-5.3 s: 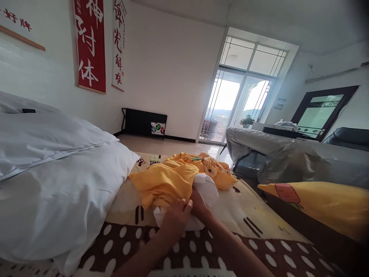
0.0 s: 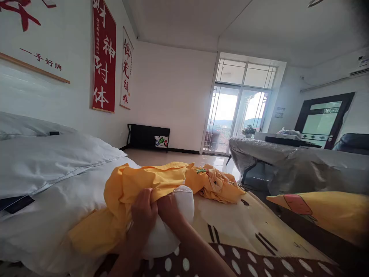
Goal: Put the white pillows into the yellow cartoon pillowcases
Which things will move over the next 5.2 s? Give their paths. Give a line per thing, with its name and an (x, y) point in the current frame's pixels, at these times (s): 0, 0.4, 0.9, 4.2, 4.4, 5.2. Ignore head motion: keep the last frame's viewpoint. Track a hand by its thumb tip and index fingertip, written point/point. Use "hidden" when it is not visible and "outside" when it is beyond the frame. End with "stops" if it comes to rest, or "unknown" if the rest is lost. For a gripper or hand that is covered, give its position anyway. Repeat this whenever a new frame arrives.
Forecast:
white pillow: (167, 223) (169, 224) (200, 197) hidden hidden hidden
yellow cartoon pillowcase: (131, 196) (133, 200) (151, 167) (208, 233) (208, 214) (220, 202)
left hand: (151, 199)/(154, 191) (167, 193)/(168, 190) (212, 127)/(211, 140) (154, 176)/(147, 189) (155, 163)/(151, 169) (192, 128)/(183, 122)
right hand: (154, 195)/(149, 192) (180, 216)/(181, 201) (199, 174)/(213, 157) (265, 175)/(267, 173) (270, 125)/(274, 120) (254, 158)/(230, 137)

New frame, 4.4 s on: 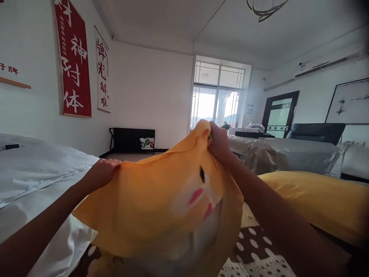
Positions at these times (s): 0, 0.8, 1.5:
yellow cartoon pillowcase: (161, 204) (167, 192) (162, 191)
left hand: (121, 167)/(117, 173) (144, 134)/(141, 129) (128, 130)/(127, 132)
right hand: (207, 127)/(210, 124) (192, 155)/(181, 138) (197, 139)/(201, 141)

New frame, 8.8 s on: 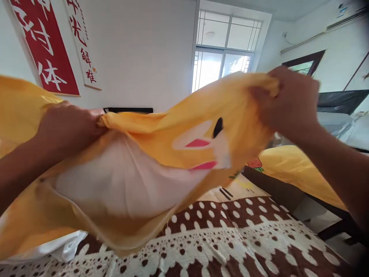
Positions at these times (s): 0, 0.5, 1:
white pillow: (124, 178) (165, 190) (172, 190)
yellow cartoon pillowcase: (156, 158) (168, 216) (172, 218)
left hand: (108, 125)/(94, 131) (153, 160)/(152, 151) (143, 197)/(140, 207)
right hand: (248, 89)/(253, 99) (210, 142)/(216, 135) (197, 190)/(200, 196)

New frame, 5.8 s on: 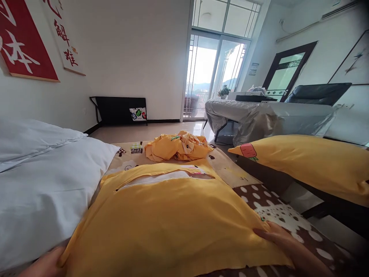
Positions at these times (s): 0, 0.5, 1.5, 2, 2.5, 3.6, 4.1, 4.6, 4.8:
white pillow: hidden (166, 179) (155, 184) (159, 187) (154, 188) hidden (152, 192) stops
yellow cartoon pillowcase: hidden (174, 212) (170, 207) (171, 204) (183, 196) (188, 201) stops

